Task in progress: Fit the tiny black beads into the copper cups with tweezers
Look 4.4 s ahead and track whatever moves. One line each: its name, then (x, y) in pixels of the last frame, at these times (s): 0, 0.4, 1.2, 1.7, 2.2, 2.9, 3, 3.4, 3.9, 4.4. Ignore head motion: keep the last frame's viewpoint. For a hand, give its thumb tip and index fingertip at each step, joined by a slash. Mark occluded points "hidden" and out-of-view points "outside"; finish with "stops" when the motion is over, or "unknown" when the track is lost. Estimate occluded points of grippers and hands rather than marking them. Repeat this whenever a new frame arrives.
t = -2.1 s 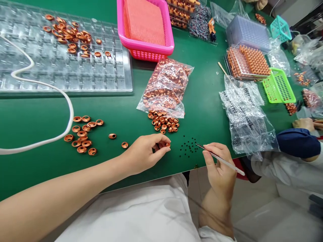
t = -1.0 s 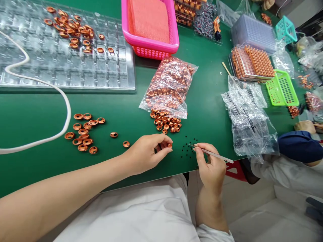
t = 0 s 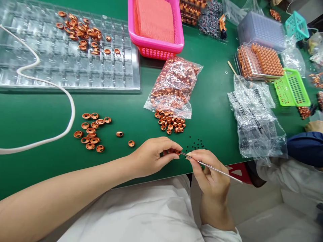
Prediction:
metal tweezers: (211, 167) (209, 167) (209, 170) (209, 171) (210, 175) (209, 175) (211, 176) (212, 180) (227, 190) (194, 184)
copper cup: (177, 153) (177, 153) (177, 153) (178, 154) (179, 154) (177, 154) (178, 154) (179, 154) (180, 156) (181, 160)
left hand: (178, 154)/(182, 153) (178, 154)/(182, 153) (177, 154)/(181, 154) (178, 154)/(181, 155) (179, 156)/(182, 155) (177, 155)/(180, 155) (178, 156)/(180, 155) (181, 157)/(181, 155) (181, 160)/(183, 156) (181, 163)/(185, 162)
right hand: (192, 162)/(192, 158) (190, 162)/(191, 157) (189, 163)/(187, 159) (189, 164)/(188, 161) (190, 166)/(189, 161) (189, 166)/(187, 162) (190, 165)/(188, 162) (192, 167)/(191, 164) (207, 167)/(201, 163) (187, 168)/(180, 164)

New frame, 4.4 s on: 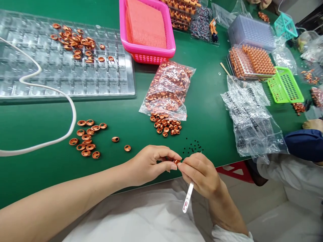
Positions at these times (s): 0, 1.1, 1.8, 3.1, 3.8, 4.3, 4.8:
metal tweezers: (191, 186) (188, 185) (192, 170) (187, 181) (216, 187) (217, 184) (211, 180)
copper cup: (177, 162) (177, 163) (185, 153) (178, 162) (177, 163) (177, 163) (143, 147)
left hand: (177, 165)/(182, 164) (176, 165)/(180, 166) (171, 150)/(181, 148) (177, 163)/(182, 162) (177, 166)/(180, 163) (177, 165)/(180, 163) (145, 146)/(146, 154)
right hand: (184, 170)/(176, 167) (181, 172)/(174, 170) (187, 157)/(183, 158) (182, 171)/(176, 166) (191, 169)/(193, 165) (197, 166)/(196, 167) (194, 165)/(193, 166)

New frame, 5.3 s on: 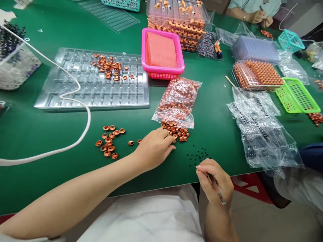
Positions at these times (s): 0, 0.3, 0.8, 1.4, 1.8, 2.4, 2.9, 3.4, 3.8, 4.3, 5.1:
metal tweezers: (214, 185) (215, 185) (236, 180) (214, 170) (214, 169) (211, 170) (212, 172) (208, 174) (206, 176) (205, 176) (205, 172)
copper cup: hidden hidden (177, 151) (180, 154) (179, 154) (178, 154) (179, 154) (179, 156) (180, 157) stops
left hand: (172, 145)/(173, 144) (172, 142)/(172, 144) (176, 153)/(177, 154) (182, 158)/(183, 157) (178, 155)/(185, 153) (179, 157)/(178, 155) (179, 157)/(178, 156) (180, 160)/(180, 158) stops
right hand: (199, 172)/(198, 171) (199, 173)/(198, 171) (234, 176)/(214, 169) (203, 166)/(204, 162) (201, 165)/(201, 161) (199, 164)/(199, 162) (199, 166)/(199, 163) (193, 168)/(193, 166) (191, 169)/(191, 165) (190, 168)/(189, 166) (190, 165)/(188, 165)

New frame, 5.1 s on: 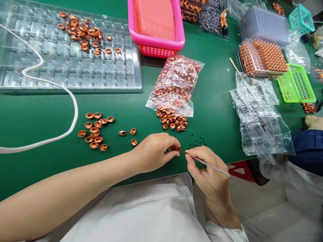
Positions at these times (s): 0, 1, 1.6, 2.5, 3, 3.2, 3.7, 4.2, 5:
metal tweezers: (205, 163) (204, 178) (205, 177) (206, 177) (204, 177) (204, 177) (207, 179) (210, 178) (213, 177)
left hand: (177, 152)/(178, 150) (180, 151)/(179, 150) (181, 152)/(179, 149) (180, 153)/(179, 150) (179, 152)/(180, 150) (179, 151)/(183, 149) (179, 152)/(181, 151) (180, 153)/(183, 151) (181, 155)/(184, 152)
right hand: (189, 156)/(188, 157) (188, 164)/(187, 163) (189, 164)/(189, 163) (190, 164)/(190, 163) (188, 163)/(188, 162) (188, 164)/(187, 162) (191, 166)/(190, 164) (192, 166)/(192, 165) (195, 166)/(196, 167)

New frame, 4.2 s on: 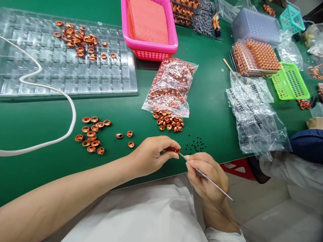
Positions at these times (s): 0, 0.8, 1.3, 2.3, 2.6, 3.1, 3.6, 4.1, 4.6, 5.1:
metal tweezers: (206, 177) (209, 176) (203, 183) (221, 174) (218, 172) (212, 170) (225, 163) (220, 155) (217, 154) (216, 154)
copper cup: (177, 151) (177, 152) (176, 152) (177, 158) (143, 143) (140, 142) (137, 141) stops
left hand: (177, 153)/(179, 151) (178, 155)/(181, 153) (176, 153)/(179, 154) (177, 162)/(178, 160) (143, 146)/(147, 146) (161, 131)/(161, 131) (172, 146)/(173, 147) (176, 148)/(179, 147) (175, 144)/(179, 144) (174, 143)/(178, 138)
right hand: (189, 166)/(189, 165) (191, 166)/(192, 166) (191, 171)/(185, 169) (202, 165)/(207, 167) (198, 164)/(203, 165) (195, 164)/(199, 164) (208, 156)/(212, 156) (208, 149)/(208, 148) (206, 148)/(204, 147) (206, 148)/(205, 146)

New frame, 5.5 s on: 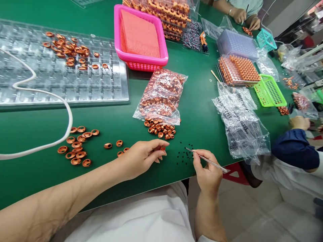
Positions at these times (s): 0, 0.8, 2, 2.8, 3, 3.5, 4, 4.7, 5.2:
metal tweezers: (206, 159) (196, 177) (190, 187) (197, 184) (197, 183) (192, 189) (210, 179) (208, 172) (205, 173)
copper cup: (163, 148) (165, 157) (165, 157) (166, 157) (166, 157) (166, 158) (166, 163) (150, 155) hidden
left hand: (164, 151)/(168, 147) (169, 160)/(170, 157) (166, 159)/(168, 159) (167, 160)/(170, 159) (167, 160)/(170, 158) (166, 158)/(169, 160) (168, 167)/(169, 162) (149, 158)/(155, 161) (145, 138)/(146, 135)
right hand: (196, 155)/(195, 153) (180, 169)/(180, 168) (176, 173)/(172, 172) (181, 173)/(181, 172) (181, 173)/(181, 173) (179, 176)/(175, 175) (192, 169)/(196, 172) (192, 165)/(195, 167) (189, 167)/(193, 167)

